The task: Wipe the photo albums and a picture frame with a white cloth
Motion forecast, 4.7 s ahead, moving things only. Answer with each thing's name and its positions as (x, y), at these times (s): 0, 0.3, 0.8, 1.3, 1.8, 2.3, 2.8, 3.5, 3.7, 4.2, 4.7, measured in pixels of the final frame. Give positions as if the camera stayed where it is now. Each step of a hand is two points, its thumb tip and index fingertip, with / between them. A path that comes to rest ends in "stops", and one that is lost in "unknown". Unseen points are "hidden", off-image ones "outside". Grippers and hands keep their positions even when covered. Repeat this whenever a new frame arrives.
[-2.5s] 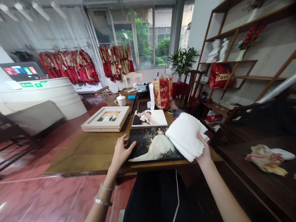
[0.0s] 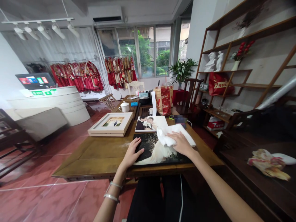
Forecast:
white cloth: (175, 135) (180, 155) (172, 132) (174, 146) (165, 155) (172, 138) (160, 161) (145, 132) (155, 132) (169, 148) (175, 134)
left hand: (143, 149)/(143, 140) (142, 149)/(143, 141) (143, 149)/(143, 140) (143, 150)/(143, 140) (142, 150)/(143, 140) (142, 149)/(142, 140) (137, 144)/(140, 137) (142, 149)/(145, 144) stops
right hand: (174, 145)/(165, 137) (184, 172)/(167, 157) (170, 139)/(163, 132) (178, 160)/(163, 147) (169, 173)/(152, 156) (165, 143)/(163, 134) (162, 182)/(147, 166) (139, 137)/(139, 136) (151, 137)/(148, 133) (173, 163)/(157, 150) (175, 142)/(168, 133)

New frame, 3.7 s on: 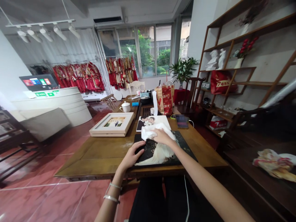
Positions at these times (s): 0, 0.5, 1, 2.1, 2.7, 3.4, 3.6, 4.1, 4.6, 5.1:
white cloth: (156, 132) (171, 148) (177, 134) (174, 131) (179, 149) (179, 157) (177, 148) (173, 145) (172, 135) (171, 157)
right hand: (153, 138)/(150, 133) (175, 163)/(159, 150) (177, 142)/(170, 133) (167, 137)/(163, 129) (182, 163)/(167, 148) (181, 174)/(164, 156) (179, 163)/(164, 148) (172, 159)/(159, 144) (170, 145)/(161, 135) (173, 171)/(156, 154)

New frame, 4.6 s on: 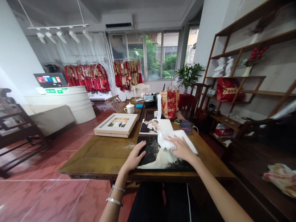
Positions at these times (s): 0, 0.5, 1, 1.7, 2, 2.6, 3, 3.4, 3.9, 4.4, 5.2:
white cloth: (176, 140) (175, 162) (178, 136) (185, 141) (168, 152) (184, 150) (160, 165) (184, 148) (154, 133) (177, 135) (180, 137)
right hand: (174, 150)/(165, 139) (177, 177)/(160, 158) (173, 144)/(167, 135) (180, 150)/(175, 139) (165, 168)/(156, 152) (173, 154)/(172, 144) (153, 186)/(144, 166) (182, 155)/(177, 145) (147, 136)/(147, 135) (173, 140)/(168, 135) (176, 144)/(170, 136)

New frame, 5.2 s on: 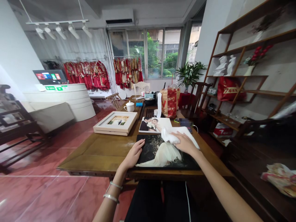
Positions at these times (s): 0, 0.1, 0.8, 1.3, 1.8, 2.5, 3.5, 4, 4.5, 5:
white cloth: (179, 136) (178, 132) (178, 150) (174, 152) (179, 139) (183, 143) (186, 148) (167, 164) (168, 137) (156, 134)
right hand: (175, 143)/(169, 134) (174, 137)/(169, 131) (183, 165)/(167, 150) (174, 169)/(162, 152) (175, 146)/(170, 136) (179, 151)/(173, 141) (176, 151)/(175, 144) (166, 183)/(154, 167) (164, 140)/(164, 139) (153, 141)/(151, 136)

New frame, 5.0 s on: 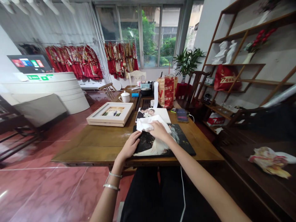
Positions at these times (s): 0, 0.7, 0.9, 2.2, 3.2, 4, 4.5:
white cloth: (153, 125) (161, 147) (169, 146) (176, 126) (165, 135) (162, 140) (177, 143)
right hand: (150, 131)/(147, 126) (165, 162)/(152, 152) (177, 160)/(162, 148) (172, 134)/(166, 125) (166, 149)/(155, 136) (155, 152)/(152, 137) (172, 152)/(165, 139)

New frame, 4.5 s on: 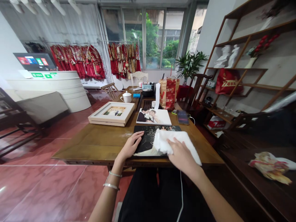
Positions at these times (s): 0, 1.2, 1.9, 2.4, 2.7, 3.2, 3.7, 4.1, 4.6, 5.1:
white cloth: (177, 144) (177, 132) (166, 131) (166, 151) (177, 132) (162, 147) (177, 127) (177, 147) (177, 128) (175, 145)
right hand: (172, 154)/(165, 141) (169, 140)/(166, 130) (163, 141)/(156, 129) (164, 167)/(151, 149) (170, 140)/(166, 129) (161, 164)/(148, 147) (171, 134)/(167, 124) (177, 163)/(164, 144) (170, 136)/(166, 125) (178, 163)/(163, 145)

